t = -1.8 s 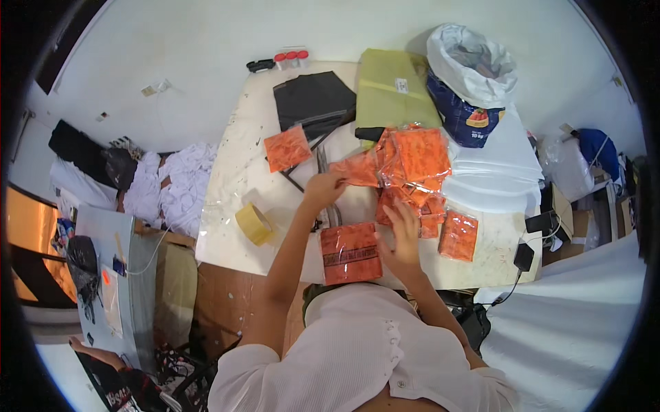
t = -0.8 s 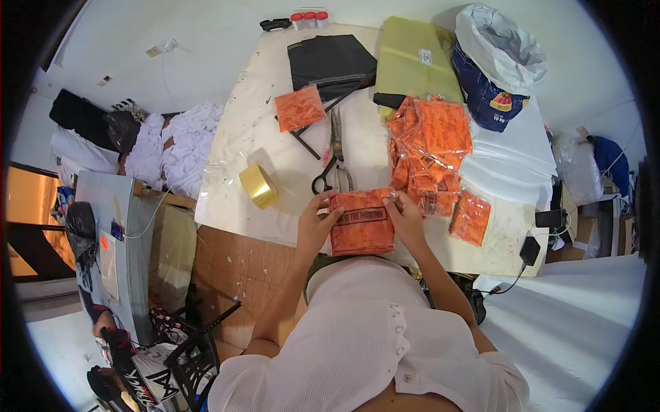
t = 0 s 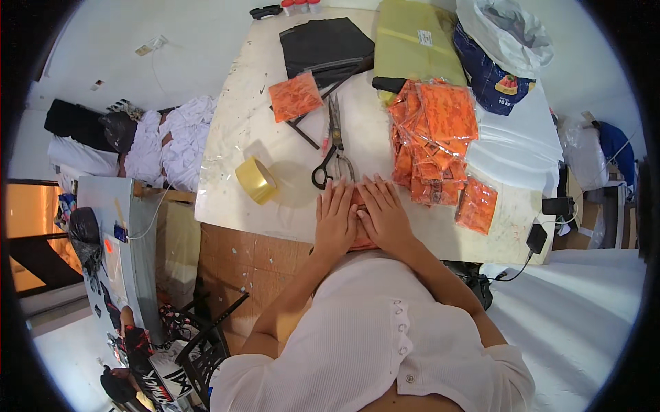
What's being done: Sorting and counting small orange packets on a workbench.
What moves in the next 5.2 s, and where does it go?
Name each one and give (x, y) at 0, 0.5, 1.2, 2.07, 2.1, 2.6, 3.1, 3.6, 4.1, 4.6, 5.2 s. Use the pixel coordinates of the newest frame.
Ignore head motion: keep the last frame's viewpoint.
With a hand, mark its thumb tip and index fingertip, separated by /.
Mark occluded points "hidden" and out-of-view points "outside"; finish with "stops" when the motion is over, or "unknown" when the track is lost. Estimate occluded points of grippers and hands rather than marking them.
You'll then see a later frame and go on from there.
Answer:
orange packet in clear plastic: (295, 97) (295, 97) (304, 98) (372, 203) (368, 202) (360, 212) (365, 214) stops
left hand: (355, 207)/(350, 185) (353, 209)/(349, 183) (291, 88)/(273, 79) (348, 196)/(355, 185) (340, 195)/(349, 184) (327, 202)/(333, 208) (329, 197)/(321, 199) (363, 205)/(356, 181) (360, 204)/(358, 179) (379, 216)/(375, 184) (379, 216)/(376, 184)
right hand: (363, 211)/(363, 185) (362, 213)/(360, 184) (381, 204)/(384, 181) (363, 162)/(359, 140) (367, 157)/(365, 135) (394, 195)/(396, 182) (397, 193)/(401, 183) (367, 206)/(368, 181) (370, 204)/(371, 181) (494, 208)/(504, 207) (491, 207)/(492, 206)

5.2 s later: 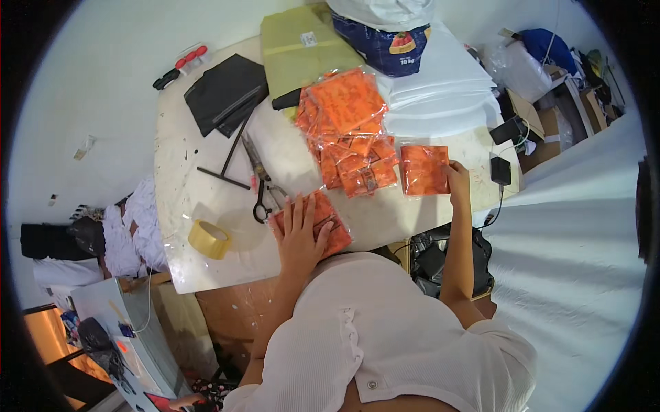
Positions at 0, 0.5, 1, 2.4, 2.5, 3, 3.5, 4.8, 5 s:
orange packet in clear plastic: (425, 170) (374, 201) (317, 185) (313, 229) (313, 229) (313, 229) (313, 229) hidden hidden
orange packet in clear plastic: (349, 99) (349, 99) (349, 99) (349, 99) (349, 99) (348, 96) (345, 145) (310, 228) (313, 226)
left hand: (326, 225)/(310, 199) (320, 176)/(350, 168) (298, 191)/(298, 173) (308, 230)/(292, 207) (307, 230)/(291, 206) (302, 227)/(285, 205) (303, 201)/(299, 181) (282, 229)/(258, 211) (311, 221)/(296, 201)
right hand: (439, 164)/(441, 163) (406, 188)/(413, 184) (374, 159)/(351, 158) (310, 227)/(299, 203) (309, 228)/(299, 202) (347, 131)/(346, 103) (395, 119)/(371, 109) (334, 199)/(335, 174) (312, 215)/(305, 193)

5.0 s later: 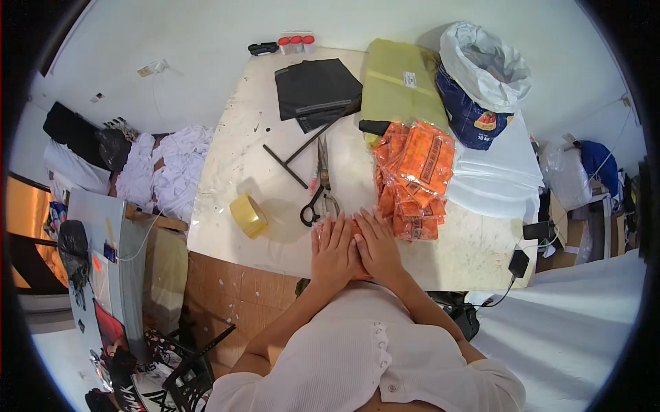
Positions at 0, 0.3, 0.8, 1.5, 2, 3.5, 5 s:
orange packet in clear plastic: (426, 157) (426, 157) (426, 157) (433, 183) (355, 239) (349, 246) hidden
orange packet in clear plastic: hidden hidden hidden hidden (419, 167) (419, 167) (349, 245)
left hand: (355, 242)/(349, 218) (350, 244)/(345, 220) (354, 248)/(346, 221) (351, 226)/(343, 198) (328, 249)/(330, 261) (347, 238)/(335, 215) (322, 239)/(315, 225)
right hand: (358, 238)/(359, 216) (355, 240)/(358, 216) (407, 189)/(419, 174) (465, 192)/(467, 187) (372, 212)/(379, 193) (351, 233)/(354, 211) (381, 242)/(386, 250)

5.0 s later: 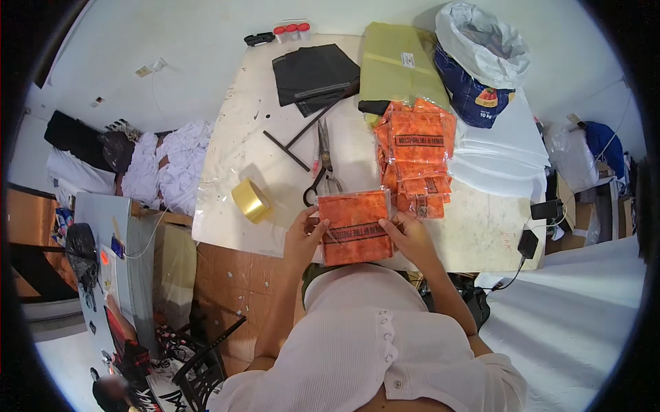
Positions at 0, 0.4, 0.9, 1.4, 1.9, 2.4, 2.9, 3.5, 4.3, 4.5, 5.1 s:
orange packet in clear plastic: (419, 138) (419, 138) (419, 138) (419, 138) (418, 132) (407, 155) (359, 222) (360, 234) stops
orange packet in clear plastic: hidden hidden hidden hidden hidden (431, 126) (431, 126) (431, 126) (431, 126) (433, 129) (375, 160)
left hand: (326, 221)/(319, 208) (342, 214)/(339, 190) (350, 219)/(340, 194) (350, 216)/(341, 193) (360, 199)/(350, 166) (373, 156)/(373, 157) (331, 212)/(323, 203) (356, 215)/(347, 193) (348, 220)/(340, 197) (353, 219)/(343, 195) (339, 171)/(372, 153)
right hand: (386, 221)/(391, 230) (368, 210)/(370, 190) (355, 217)/(352, 194) (394, 183)/(402, 164) (439, 136)/(443, 136) (464, 157)/(443, 131) (388, 220)/(386, 205) (363, 215)/(363, 193) (375, 201)/(378, 177) (444, 141)/(460, 138) (388, 212)/(392, 204)

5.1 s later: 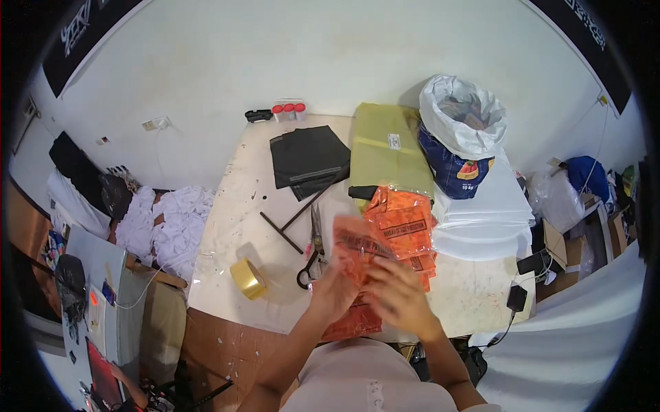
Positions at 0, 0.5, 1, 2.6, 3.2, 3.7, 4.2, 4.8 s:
orange packet in clear plastic: (362, 250) (368, 268) (336, 269) (363, 229) (346, 276) (347, 304) (351, 307) (351, 307)
left hand: (331, 261)/(360, 243) (336, 301)/(328, 245) (321, 232)/(319, 191) (309, 256)/(312, 236) (317, 271)/(320, 255) (321, 300)/(304, 282) (342, 291)/(334, 271) (338, 293)/(331, 272)
right hand: (375, 293)/(378, 287) (401, 285)/(410, 253) (375, 248)/(367, 228) (374, 253)/(378, 223) (414, 237)/(377, 237) (372, 286)/(381, 260) (352, 290)/(351, 270) (355, 284)/(360, 260)

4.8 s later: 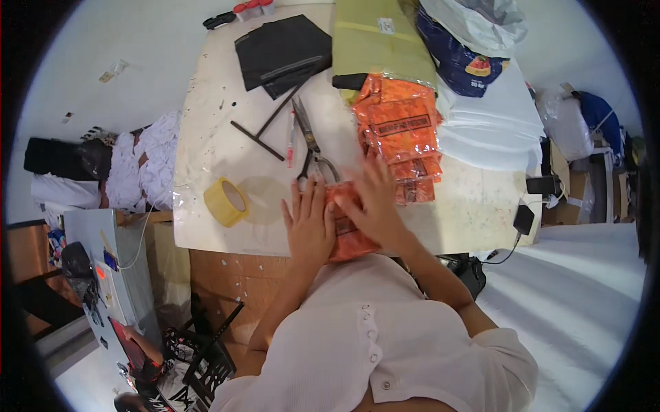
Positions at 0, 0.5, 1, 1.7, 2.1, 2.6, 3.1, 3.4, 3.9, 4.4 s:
orange packet in clear plastic: (401, 127) (412, 122) (427, 121) (339, 219) (340, 223) stops
orange packet in clear plastic: hidden hidden hidden (408, 111) (408, 111) (408, 111) (408, 111) (409, 113) (407, 116) (348, 191)
left hand: (329, 206)/(318, 180) (327, 207)/(316, 181) (400, 140)/(381, 112) (309, 220)/(290, 195) (300, 213)/(261, 184) (328, 188)/(318, 160) (329, 187)/(316, 158) (328, 186)/(313, 159) (334, 187)/(334, 160) (324, 172)/(328, 150)
right hand: (349, 193)/(352, 163) (399, 125)/(400, 105) (439, 119)/(480, 62) (378, 192)/(379, 174) (388, 184)/(389, 166) (341, 195)/(337, 176) (340, 194)/(338, 175) (385, 125)/(398, 107) (456, 115)/(445, 93) (422, 191)/(442, 105)

